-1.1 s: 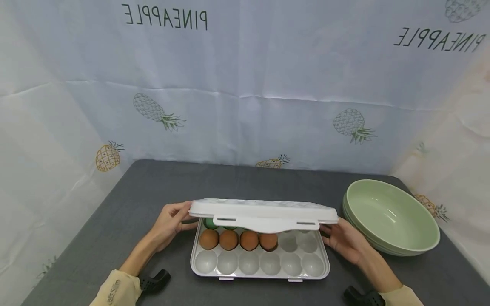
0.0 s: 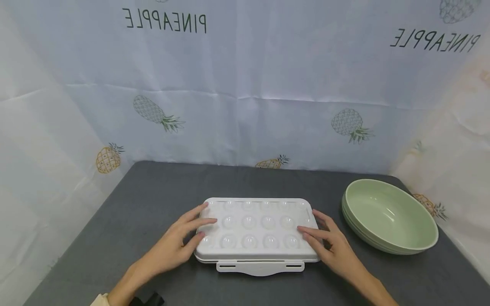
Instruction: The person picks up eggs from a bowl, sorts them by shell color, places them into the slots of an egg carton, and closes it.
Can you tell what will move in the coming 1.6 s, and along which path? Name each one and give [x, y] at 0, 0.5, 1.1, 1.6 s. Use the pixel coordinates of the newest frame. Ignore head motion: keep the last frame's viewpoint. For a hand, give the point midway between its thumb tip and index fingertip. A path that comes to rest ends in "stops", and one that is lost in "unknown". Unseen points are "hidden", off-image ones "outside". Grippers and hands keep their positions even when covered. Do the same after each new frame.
left hand: [210, 232] [229, 250] stops
right hand: [302, 238] [286, 254] stops

